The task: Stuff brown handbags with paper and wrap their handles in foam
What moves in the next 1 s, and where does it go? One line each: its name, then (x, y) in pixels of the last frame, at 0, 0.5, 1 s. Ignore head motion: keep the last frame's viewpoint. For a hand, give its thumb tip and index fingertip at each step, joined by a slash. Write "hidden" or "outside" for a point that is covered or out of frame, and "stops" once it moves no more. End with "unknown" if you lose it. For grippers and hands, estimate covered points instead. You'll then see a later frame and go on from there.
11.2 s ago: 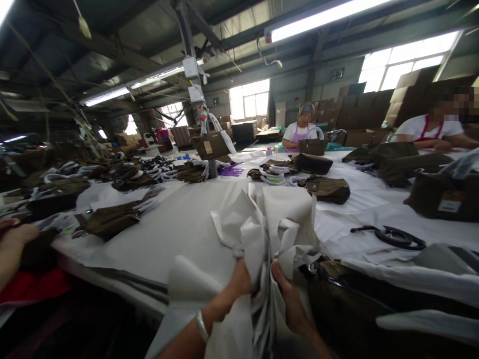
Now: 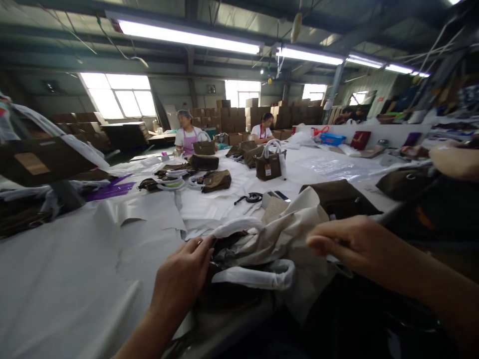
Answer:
off-white stuffing paper sheet: (292, 234) (300, 225) (291, 217)
left hand: (210, 249)/(212, 237) (284, 249)/(281, 208) (280, 252)/(265, 196)
right hand: (306, 245)/(310, 260) (323, 237)/(310, 229) (282, 233)/(260, 227)

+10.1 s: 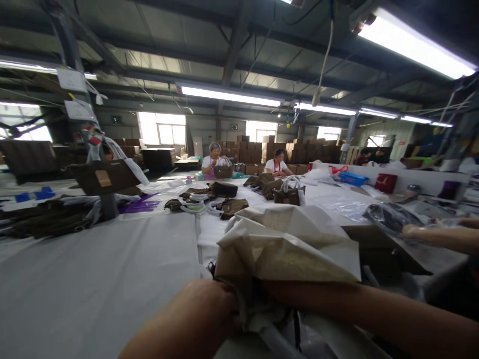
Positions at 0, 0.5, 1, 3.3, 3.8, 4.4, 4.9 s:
brown handbag with foam-wrapped handles: (273, 329) (296, 315) stops
off-white stuffing paper sheet: (281, 254) (244, 247) (260, 263) (248, 280) (248, 279) (250, 285) (255, 280)
coiled dark shoulder strap: hidden hidden hidden (230, 227) (261, 250) (268, 279) hidden
left hand: (243, 313)/(247, 318) (187, 257)/(173, 235) (222, 248)/(214, 219) (225, 251)/(228, 243) (255, 273)/(258, 264) (256, 293)/(265, 290) (256, 279)/(267, 287)

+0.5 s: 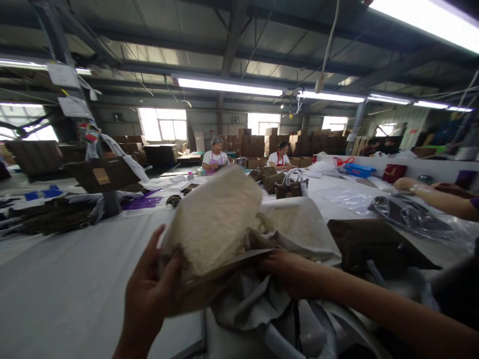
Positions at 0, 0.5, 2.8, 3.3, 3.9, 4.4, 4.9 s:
off-white stuffing paper sheet: (239, 244) (257, 260) (245, 277) (244, 275) (246, 281) (251, 277) (253, 265)
coiled dark shoulder strap: hidden hidden (223, 225) (257, 247) (263, 277) hidden hidden
left hand: (180, 255)/(166, 233) (215, 246)/(207, 216) (217, 250)/(222, 241) (250, 271)/(254, 262) (251, 291)/(261, 288) (251, 277)/(263, 285) (239, 271)/(246, 259)
right hand: (283, 284)/(258, 273) (271, 295)/(239, 260) (274, 307)/(248, 288) (278, 292)/(261, 291) (279, 297)/(264, 290) (271, 252)/(263, 249) (266, 252)/(263, 249)

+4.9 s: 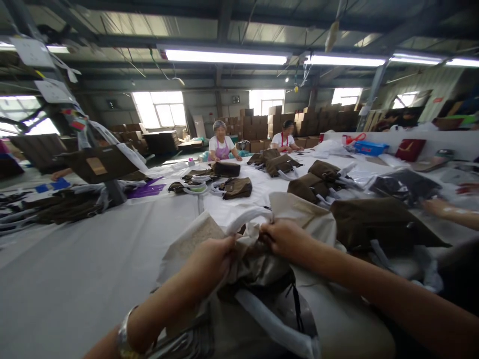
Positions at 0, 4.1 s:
brown handbag with foam-wrapped handles: (266, 304) (244, 279)
left hand: (235, 256)/(243, 244) (194, 262)/(203, 251)

